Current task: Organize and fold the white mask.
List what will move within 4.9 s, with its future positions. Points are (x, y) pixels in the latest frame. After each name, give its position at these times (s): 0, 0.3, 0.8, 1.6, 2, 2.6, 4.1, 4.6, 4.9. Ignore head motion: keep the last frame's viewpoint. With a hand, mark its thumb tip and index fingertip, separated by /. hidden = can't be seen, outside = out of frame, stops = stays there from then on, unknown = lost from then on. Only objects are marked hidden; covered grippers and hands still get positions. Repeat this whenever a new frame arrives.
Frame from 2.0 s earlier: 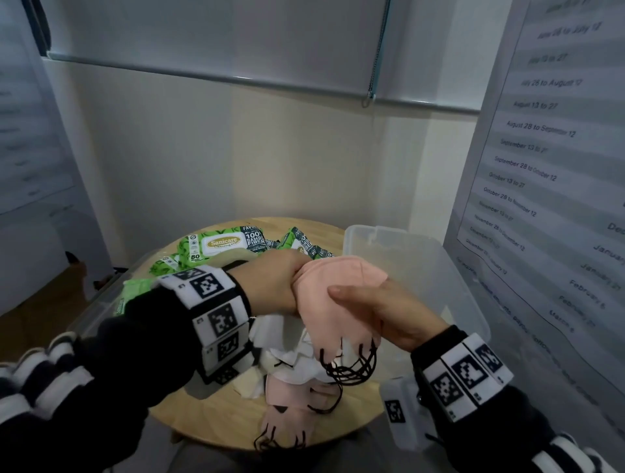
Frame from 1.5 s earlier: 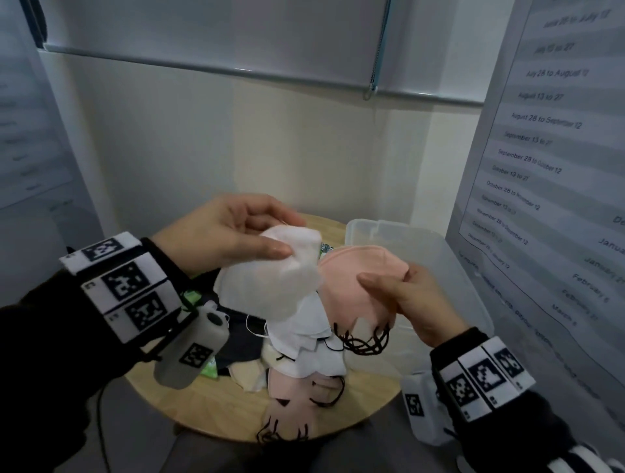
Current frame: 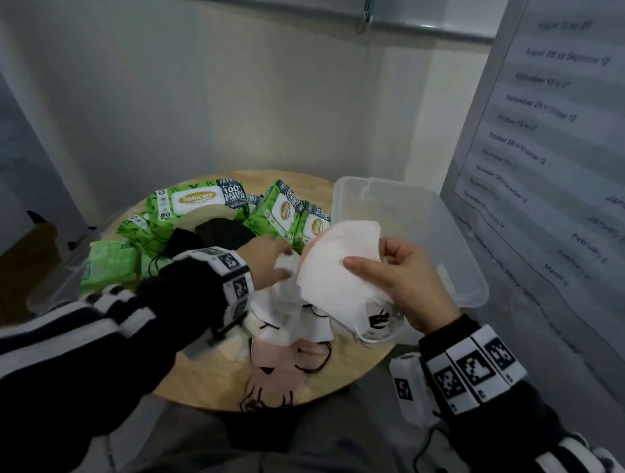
stack of pink and white masks: (342, 273) (342, 277) (351, 266) (364, 262) (352, 243) (361, 242) (351, 259) (349, 254) (354, 252)
white mask: (281, 293) (287, 282) (281, 240) (313, 189) (338, 227) (339, 225) (321, 246) (322, 234) (320, 229)
left hand: (291, 269)/(291, 249) (271, 302)/(282, 273) (265, 238)/(254, 237) (293, 201)/(273, 147) (324, 214)/(333, 212) (339, 229)/(342, 223) (339, 223)/(328, 208) (333, 216)/(320, 177) (322, 203)/(319, 170)
right hand: (346, 261)/(355, 260) (339, 263)/(357, 267) (357, 258)/(386, 225) (368, 244)/(348, 217) (369, 240)/(371, 194) (376, 226)/(363, 215) (350, 240)/(344, 224) (355, 238)/(344, 218) (374, 221)/(354, 208)

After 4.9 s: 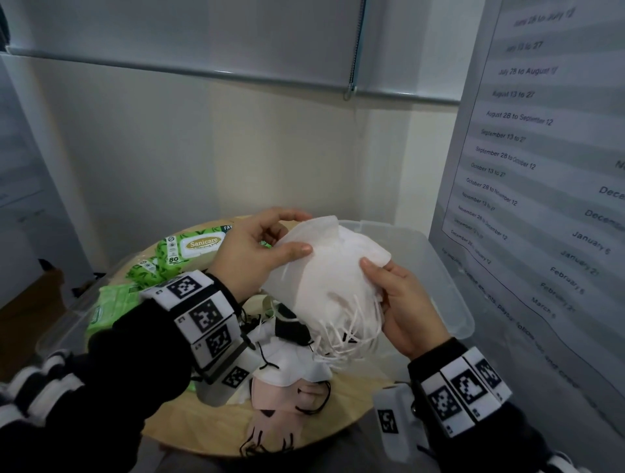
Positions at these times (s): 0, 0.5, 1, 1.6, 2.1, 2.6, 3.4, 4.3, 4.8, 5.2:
stack of pink and white masks: (344, 288) (358, 266) (349, 265) (332, 278) (331, 278) (331, 289) (350, 303) (328, 316) (321, 313) (346, 274)
white mask: (312, 268) (264, 214) (270, 216) (298, 220) (296, 213) (305, 220) (287, 259) (300, 306) (311, 313) (279, 251)
left hand: (314, 246)/(311, 220) (247, 188)/(244, 174) (283, 208)/(283, 203) (323, 270)/(313, 234) (323, 268)/(315, 215) (331, 270)/(324, 223) (297, 232)/(312, 218) (334, 286)/(328, 279) (347, 281)/(337, 257) (295, 211)/(251, 191)
right hand: (360, 260)/(343, 250) (380, 250)/(369, 238) (367, 253)/(357, 241) (361, 240)/(334, 245) (349, 266)/(329, 256) (334, 268)/(311, 255) (333, 283)/(320, 275) (316, 285)/(310, 276) (327, 286)/(309, 278) (348, 261)/(334, 251)

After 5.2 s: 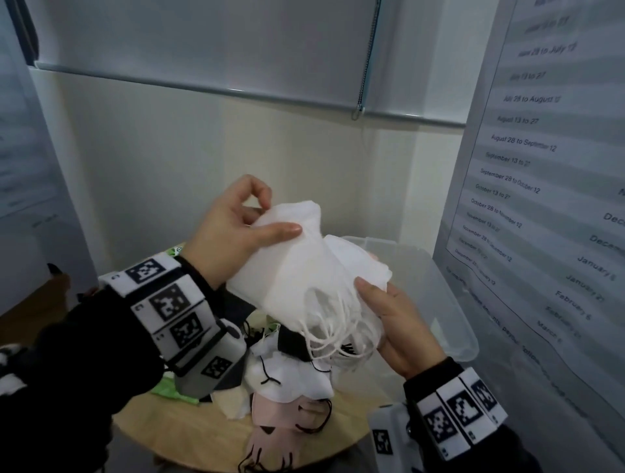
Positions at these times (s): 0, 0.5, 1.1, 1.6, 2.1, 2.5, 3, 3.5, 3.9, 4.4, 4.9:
stack of pink and white masks: (352, 293) (330, 299) (340, 296) (364, 295) (357, 296) (345, 302) (343, 284) (359, 298) (328, 302) (319, 301) (322, 303)
white mask: (288, 268) (258, 216) (278, 220) (268, 214) (256, 220) (271, 238) (282, 234) (287, 273) (303, 302) (297, 298) (315, 301)
left hand: (305, 230)/(264, 210) (252, 208)/(255, 182) (287, 244)/(274, 193) (294, 229)/(267, 190) (279, 228)/(254, 202) (300, 249)/(272, 218) (300, 233)/(278, 207) (294, 266)/(318, 220) (327, 285)/(328, 258) (302, 254)/(296, 252) (330, 256)/(327, 256)
right hand: (354, 279)/(340, 269) (347, 284)/(331, 276) (346, 288)/(358, 257) (382, 292)/(368, 290) (367, 279)/(371, 258) (359, 291)/(341, 276) (354, 277)/(351, 285) (352, 290)/(367, 307) (337, 299)/(329, 295) (329, 307)/(343, 248) (323, 305)/(383, 234)

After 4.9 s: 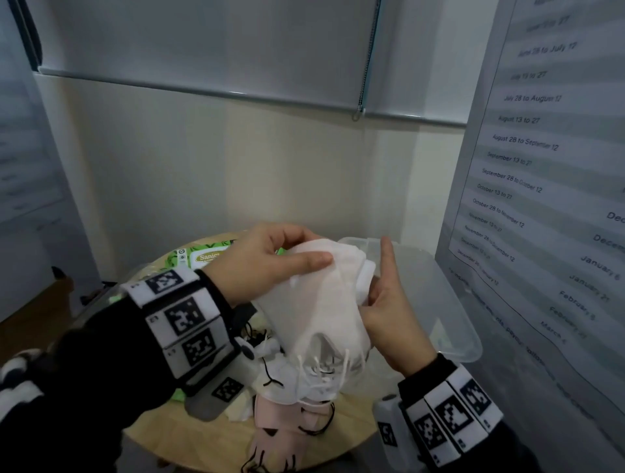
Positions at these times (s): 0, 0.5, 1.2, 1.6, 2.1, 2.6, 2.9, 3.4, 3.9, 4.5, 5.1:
stack of pink and white masks: (324, 304) (319, 314) (320, 322) (325, 320) (333, 323) (339, 325) (329, 325) (362, 303) (357, 311) (368, 321) (370, 323)
white mask: (317, 302) (315, 314) (314, 322) (320, 320) (329, 325) (337, 325) (327, 324) (362, 303) (357, 311) (368, 321) (370, 323)
white mask with black loops: (283, 384) (283, 384) (283, 384) (283, 384) (283, 384) (283, 384) (283, 384) (283, 384) (283, 384) (308, 369) (311, 346)
left hand: (332, 257)/(329, 257) (331, 270)/(316, 268) (324, 276)/(337, 274) (333, 278)/(319, 278) (343, 290)/(332, 280) (345, 277)/(336, 282) (329, 268)/(319, 277) (306, 355)/(334, 246) (298, 337)/(306, 307) (290, 394)/(313, 358) (297, 352)/(301, 344)
right hand: (326, 306)/(384, 234) (313, 311)/(378, 222) (322, 316)/(381, 209) (328, 313)/(384, 230) (339, 323)/(330, 296) (354, 319)/(330, 291) (388, 279)/(348, 278) (366, 273)/(350, 261) (350, 297)/(354, 276) (363, 305)/(368, 291) (366, 307)/(369, 292)

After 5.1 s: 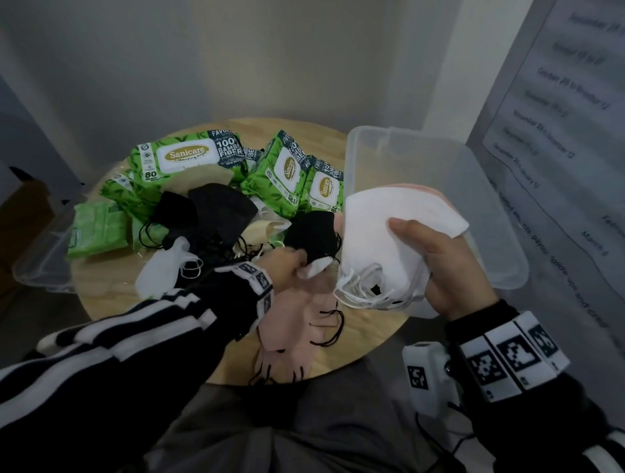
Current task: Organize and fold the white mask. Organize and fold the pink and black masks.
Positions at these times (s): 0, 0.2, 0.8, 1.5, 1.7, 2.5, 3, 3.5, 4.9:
stack of pink and white masks: (393, 242) (389, 240) (398, 240) (402, 230) (398, 231) (369, 250) (375, 246) (375, 231) (383, 259)
white mask: (393, 242) (389, 240) (398, 240) (402, 230) (398, 231) hidden hidden hidden hidden
pink mask with black loops: (291, 314) (291, 314) (305, 276) (270, 201) (251, 205) (269, 142) (299, 219) (260, 186) (345, 224)
pink mask with black loops: (283, 361) (283, 361) (288, 295) (269, 258) (292, 333) (326, 408) stops
white mask with black loops: (316, 267) (309, 272) (284, 289) (252, 311) (251, 375) (245, 398) stops
black mask: (312, 234) (312, 234) (312, 234) (263, 241) (271, 305) (279, 358) stops
left hand: (300, 267)/(304, 257) (292, 292)/(310, 276) (294, 273)/(298, 265) (252, 192)/(260, 191) (239, 172)/(247, 183) (276, 128)/(277, 59) (303, 199)/(304, 191) (271, 189)/(258, 128) (343, 188)/(338, 173)
right hand: (389, 223)/(393, 203) (387, 221)/(389, 203) (396, 220)/(401, 200) (407, 212)/(416, 188) (404, 213)/(411, 188) (371, 224)/(365, 204) (371, 206)/(355, 196) (387, 223)/(391, 187) (407, 212)/(359, 174)

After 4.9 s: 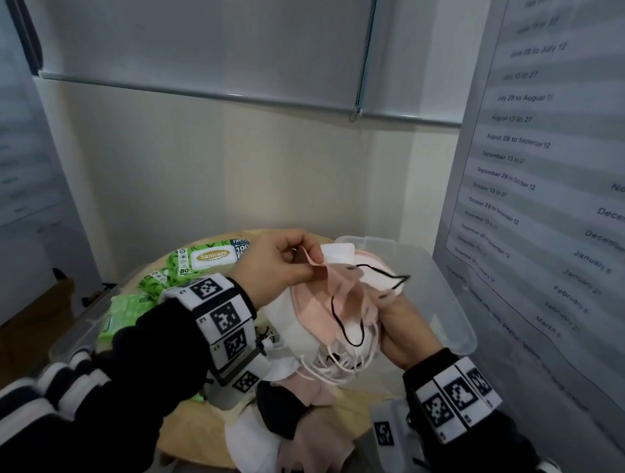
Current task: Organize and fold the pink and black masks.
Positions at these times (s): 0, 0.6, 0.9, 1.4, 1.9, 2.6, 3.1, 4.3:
stack of pink and white masks: (347, 312) (339, 307) (338, 298) (338, 292) (339, 294) (337, 297) (328, 297) (324, 304)
pink mask with black loops: (327, 297) (318, 261) (280, 227) (308, 233) (339, 276) (344, 279) hidden hidden
left hand: (324, 272)/(319, 263) (302, 245)/(294, 244) (263, 214)/(251, 211) (307, 261)/(309, 217) (317, 265)/(332, 255) (333, 275)/(329, 276) (308, 292)/(316, 266) (317, 273)/(322, 245)
right hand: (352, 280)/(333, 264) (339, 280)/(327, 266) (341, 303)/(342, 266) (340, 309)/(335, 280) (341, 297)/(338, 280) (330, 299)/(332, 284) (331, 298)/(335, 264) (345, 282)/(327, 285)

